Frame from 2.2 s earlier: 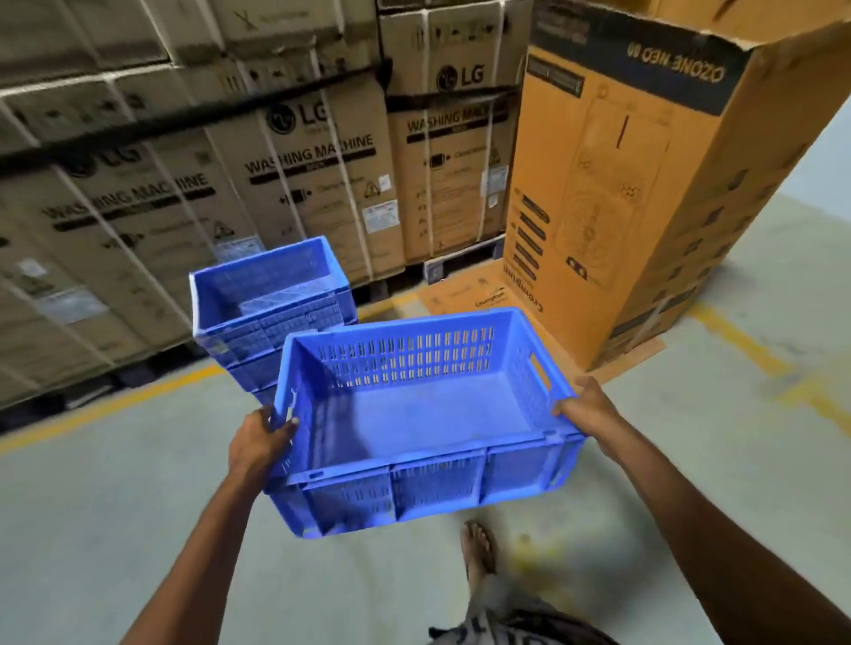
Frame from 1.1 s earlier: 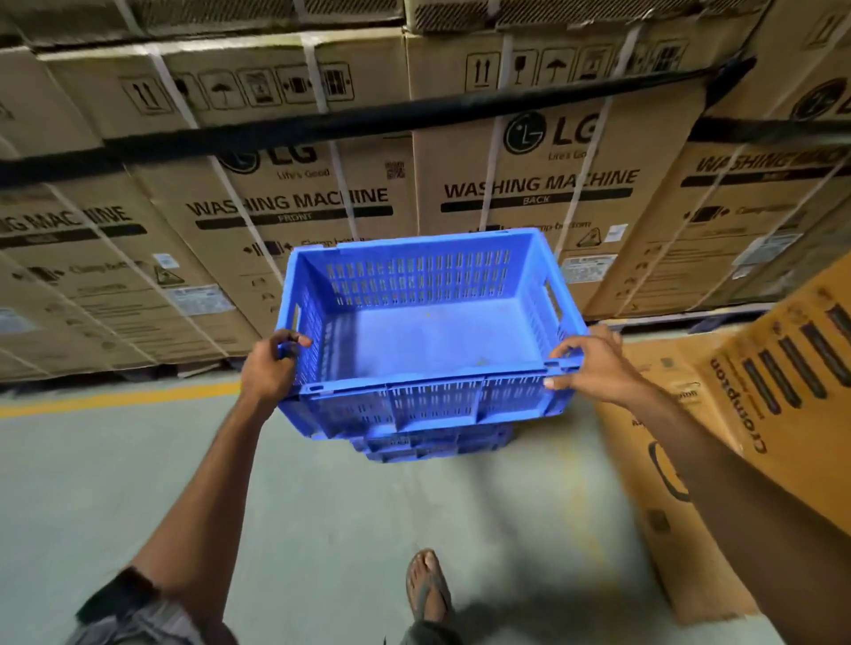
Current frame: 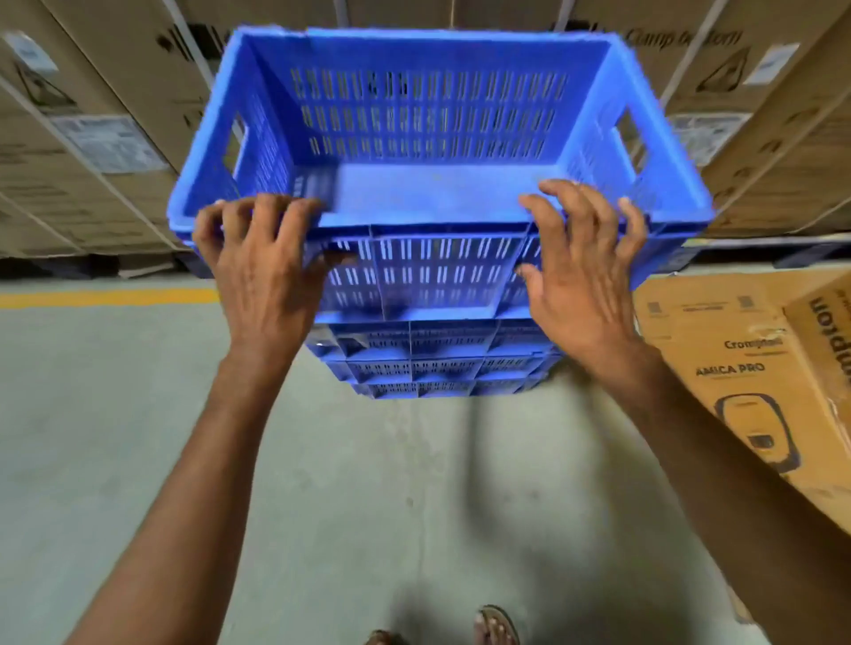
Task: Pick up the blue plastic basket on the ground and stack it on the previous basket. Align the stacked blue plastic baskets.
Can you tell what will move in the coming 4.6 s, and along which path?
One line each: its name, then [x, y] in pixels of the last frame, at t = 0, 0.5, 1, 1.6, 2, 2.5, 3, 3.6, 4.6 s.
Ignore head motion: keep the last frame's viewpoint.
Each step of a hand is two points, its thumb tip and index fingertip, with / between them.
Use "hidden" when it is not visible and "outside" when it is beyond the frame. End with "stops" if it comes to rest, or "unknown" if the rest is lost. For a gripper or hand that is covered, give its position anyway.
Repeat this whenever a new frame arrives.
blue slotted plastic basket: [436, 180] [433, 285] [446, 275] [456, 281] [457, 274] [447, 272] [439, 275] [456, 268] [462, 282]
left hand: [353, 241]/[308, 204] [360, 259]/[312, 190] [400, 295]/[381, 303] [353, 320]/[352, 307] [330, 316]/[322, 308] [299, 318]/[276, 292] [292, 315]/[278, 298] [293, 315]/[280, 297] [310, 321]/[308, 297]
right hand: [529, 271]/[539, 197] [525, 264]/[546, 206] [500, 302]/[512, 306] [460, 327]/[466, 319] [422, 309]/[416, 302] [349, 308]/[347, 307] [347, 304]/[337, 303] [348, 307]/[338, 301] [446, 308]/[453, 306]

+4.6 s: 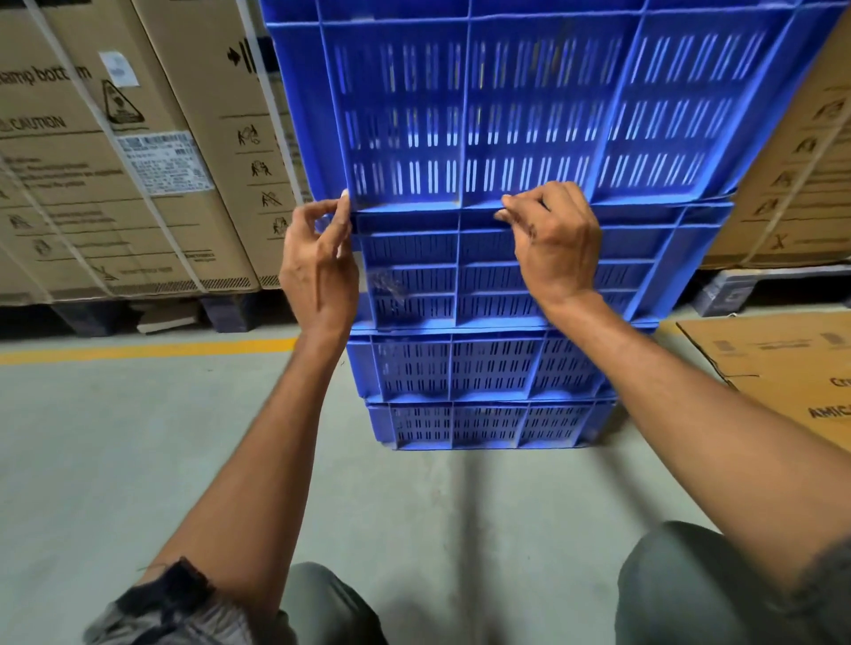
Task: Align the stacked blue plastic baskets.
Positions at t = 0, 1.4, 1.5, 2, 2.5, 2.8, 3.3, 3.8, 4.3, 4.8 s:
blue slotted plastic basket: [539, 93] [525, 97] [526, 98] [530, 98] [536, 96] [528, 149] stops
left hand: [339, 228]/[341, 189] [453, 222]/[444, 191] [453, 218]/[444, 189] [496, 219]/[510, 199] [494, 213]/[509, 195] [428, 305]/[422, 287] [403, 336]/[413, 320] [410, 331]/[406, 328] [410, 333]/[407, 332] [351, 341]/[354, 325]
right hand: [507, 202]/[514, 206] [575, 218]/[594, 194] [585, 211]/[598, 191] [619, 191]/[612, 203] [652, 208]/[639, 195] [523, 320]/[522, 309] [502, 318]/[502, 320] [501, 320]/[495, 321] [490, 321]/[493, 327] [444, 324]/[435, 326]

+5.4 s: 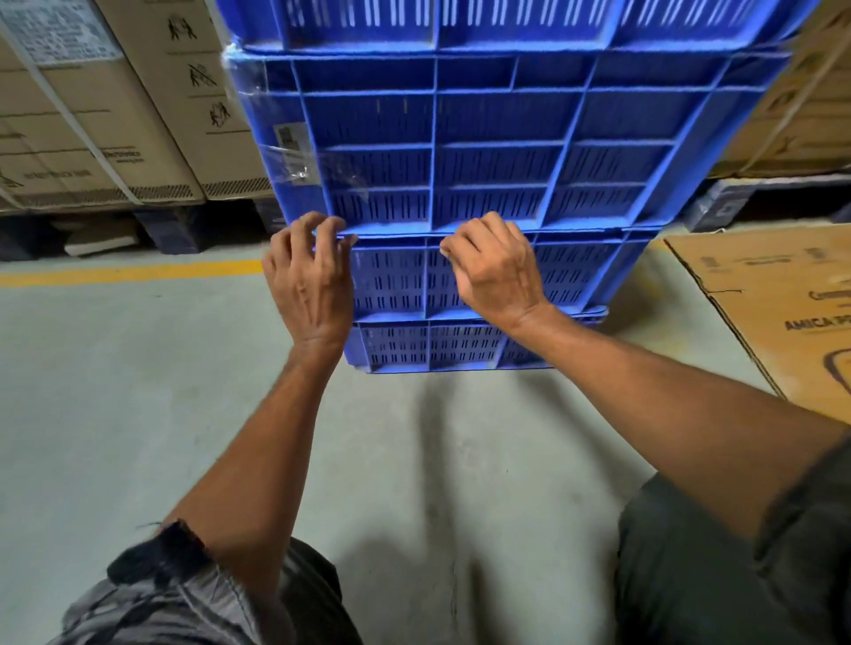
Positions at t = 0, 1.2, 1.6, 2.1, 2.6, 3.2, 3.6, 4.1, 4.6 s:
left hand: [355, 234]/[348, 229] [551, 230]/[557, 230] [507, 247]/[530, 222] [522, 274]/[502, 268] [559, 315]/[565, 302] [555, 327]/[578, 300] [519, 326]/[525, 307] [481, 321]/[488, 319] [449, 334]/[457, 323]
right hand: [470, 241]/[471, 249] [669, 228]/[666, 234] [607, 262]/[642, 227] [604, 273]/[639, 275] [601, 310]/[604, 312] [608, 309]/[599, 321] [598, 316]/[602, 319] [531, 323]/[543, 322] [515, 319]/[525, 321]

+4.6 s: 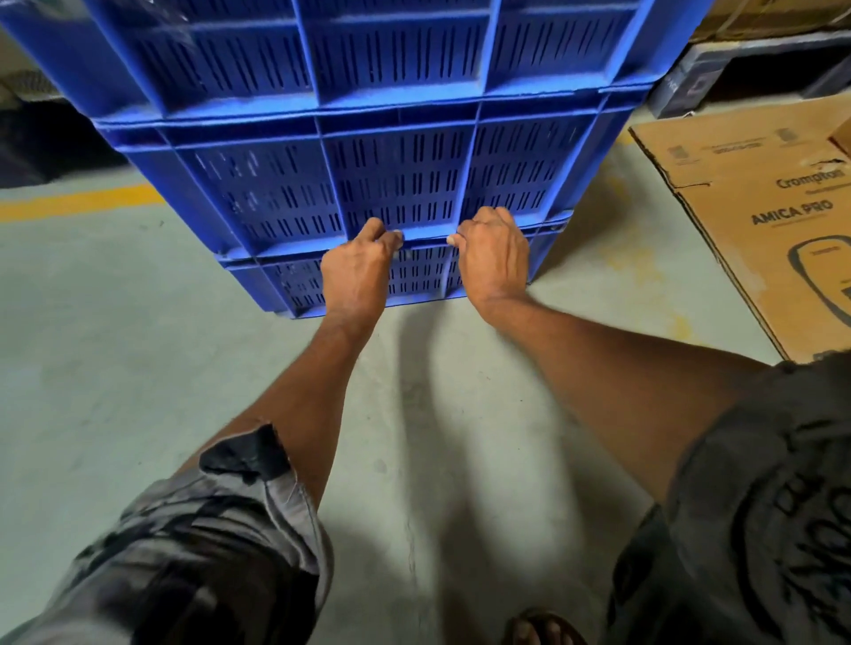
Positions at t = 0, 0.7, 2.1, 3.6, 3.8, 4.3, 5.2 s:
left hand: [377, 263]/[385, 249] [245, 246]/[201, 251] [205, 260]/[219, 265] [321, 104]/[316, 92] [312, 118]/[306, 109] [277, 119]/[295, 115] [251, 165]/[287, 103]
right hand: [457, 237]/[469, 239] [334, 236]/[366, 246] [444, 273]/[478, 264] [489, 110]/[504, 69] [516, 128]/[509, 84] [516, 91]/[516, 101] [545, 123]/[519, 106]

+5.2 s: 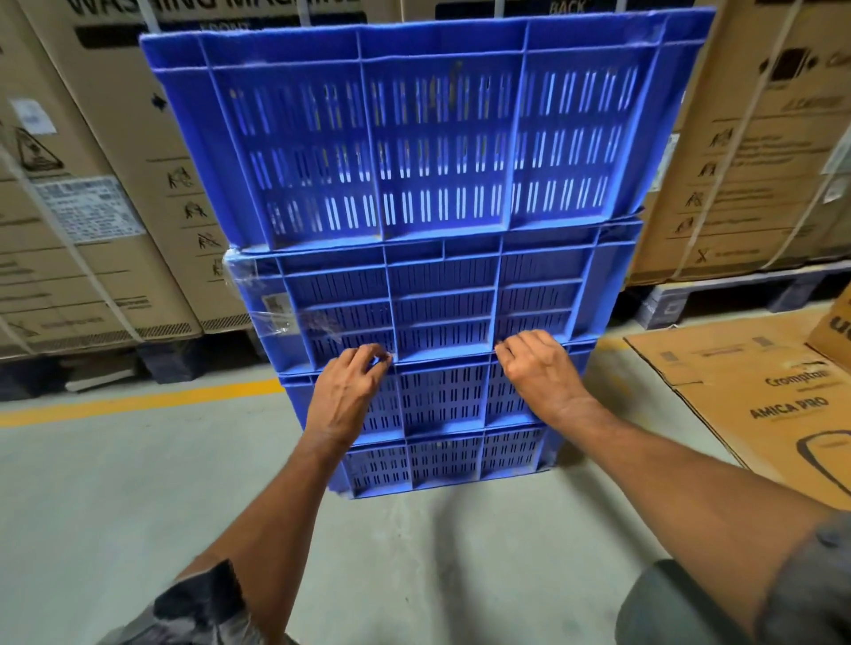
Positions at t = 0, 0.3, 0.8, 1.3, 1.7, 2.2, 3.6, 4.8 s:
left hand: [353, 390]/[378, 358] [348, 399]/[377, 359] [362, 401]/[375, 371] [358, 395]/[369, 363] [378, 380]/[380, 360] [356, 253]/[361, 232] [379, 251]/[369, 221] [364, 36]/[349, 22]
right hand: [530, 362]/[512, 353] [531, 369]/[515, 362] [532, 373]/[515, 358] [528, 368]/[511, 353] [503, 352]/[500, 346] [532, 242]/[528, 224] [499, 244]/[510, 207] [441, 120]/[464, 5]

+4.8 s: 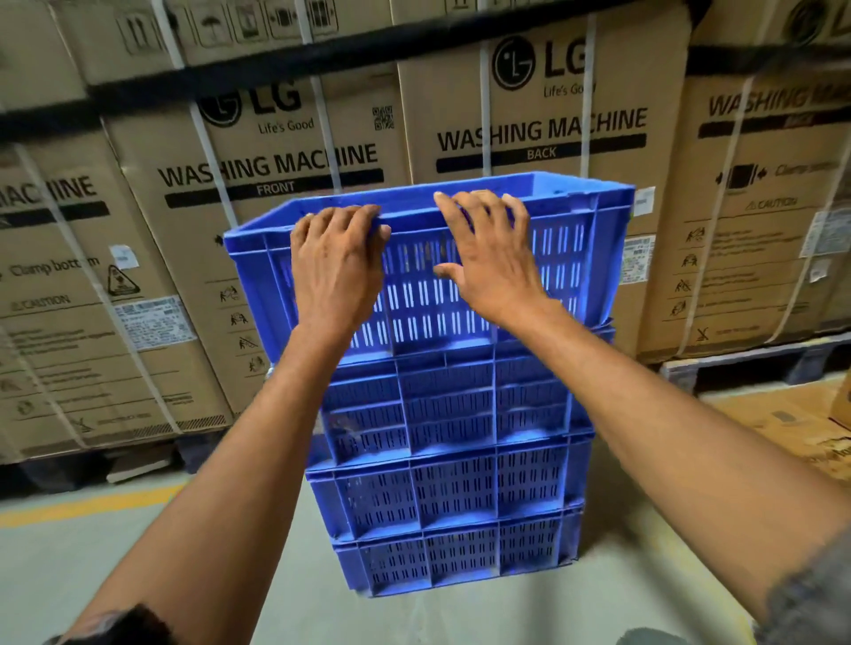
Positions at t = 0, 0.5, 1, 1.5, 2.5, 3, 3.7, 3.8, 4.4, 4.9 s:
blue slotted plastic basket: [436, 266] [429, 255] [420, 206] [424, 204] [431, 188] [432, 214] [409, 188] [409, 182] [404, 163] [412, 190]
left hand: [378, 226]/[368, 213] [391, 235]/[368, 223] [384, 220]/[371, 232] [519, 221]/[486, 231] [547, 224]/[508, 240] [309, 235]/[301, 217] [285, 256]/[280, 246] [286, 248]/[282, 242] [332, 202]/[322, 223] [336, 264]/[325, 268]
right hand: [438, 268]/[449, 196] [438, 251]/[457, 202] [455, 264]/[444, 220] [626, 233]/[616, 220] [606, 231]/[603, 218] [402, 201]/[416, 216] [394, 221]/[409, 249] [403, 219]/[421, 244] [387, 211]/[428, 242] [439, 249]/[460, 253]

